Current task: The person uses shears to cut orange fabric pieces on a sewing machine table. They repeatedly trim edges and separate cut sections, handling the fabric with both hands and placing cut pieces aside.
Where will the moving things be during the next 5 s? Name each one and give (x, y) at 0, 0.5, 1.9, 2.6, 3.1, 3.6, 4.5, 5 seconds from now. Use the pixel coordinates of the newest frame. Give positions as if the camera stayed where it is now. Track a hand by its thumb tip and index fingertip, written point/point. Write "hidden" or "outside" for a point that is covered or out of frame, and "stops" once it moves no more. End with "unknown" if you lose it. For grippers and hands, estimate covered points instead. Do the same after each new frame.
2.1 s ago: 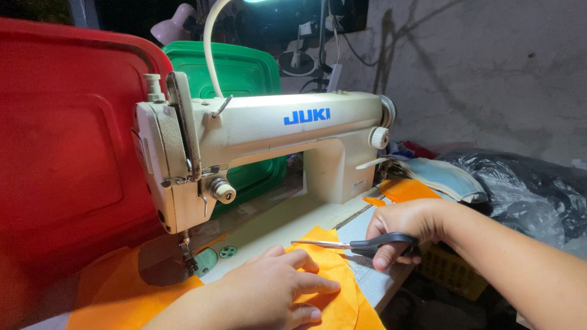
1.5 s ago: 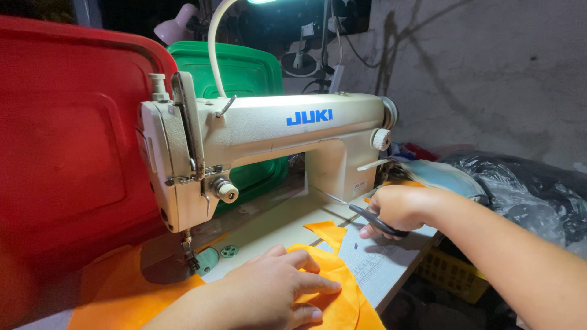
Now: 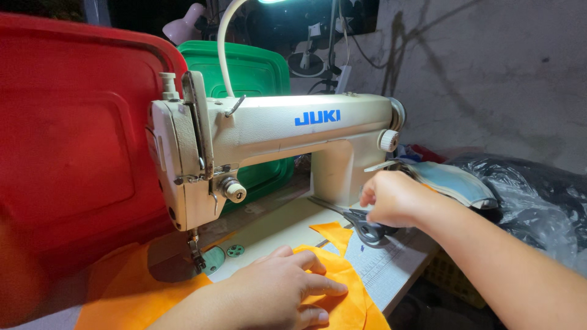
rounded layered orange fabric piece: (341, 295) (342, 292) (323, 273) (324, 264) (336, 284) (321, 270) (323, 288) (315, 289)
left hand: (323, 325)/(341, 300) (323, 326)/(341, 298) (304, 257)/(264, 214) (298, 264)/(275, 204) (302, 286)/(316, 201) (292, 271)/(268, 208) (278, 273)/(276, 228) (271, 263)/(270, 236)
right hand: (370, 219)/(363, 207) (324, 256)/(329, 248) (330, 235)/(333, 234) (343, 229)/(342, 227) (339, 273)/(327, 250) (340, 247)/(338, 238) (351, 269)/(354, 268) (342, 268)/(340, 250)

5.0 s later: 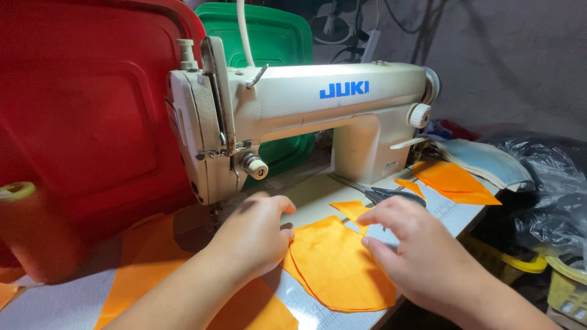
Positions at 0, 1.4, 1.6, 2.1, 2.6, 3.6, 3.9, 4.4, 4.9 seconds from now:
rounded layered orange fabric piece: (335, 264) (338, 264) (347, 265) (350, 262) (351, 263) (346, 265) (343, 263) (352, 258) (355, 260)
left hand: (290, 236)/(290, 210) (295, 230)/(308, 223) (320, 251)/(327, 245) (337, 285)/(337, 279) (337, 287)/(341, 277) (333, 292)/(353, 279) (332, 295)/(348, 285) (335, 295)/(353, 279) (335, 300)/(349, 284)
right hand: (364, 245)/(362, 227) (358, 253)/(334, 228) (389, 237)/(372, 230) (401, 271)/(391, 263) (399, 272)/(389, 261) (381, 291)/(376, 279) (380, 291)/(375, 279) (384, 252)/(375, 243) (396, 210)/(390, 192)

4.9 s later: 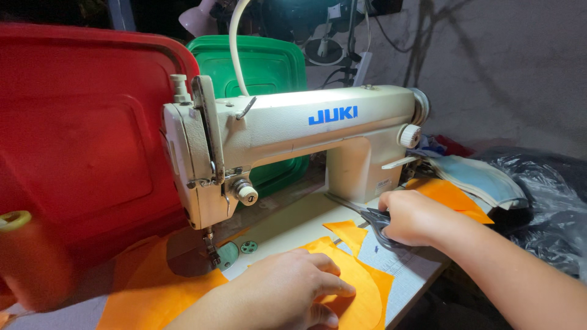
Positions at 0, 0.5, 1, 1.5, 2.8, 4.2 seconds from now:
black-handled shears: (375, 219) (475, 315) outside outside outside (413, 323)
left hand: (329, 326)/(343, 309) (335, 329)/(346, 301) stops
right hand: (391, 230)/(384, 212) (504, 327)/(462, 319) outside outside outside outside

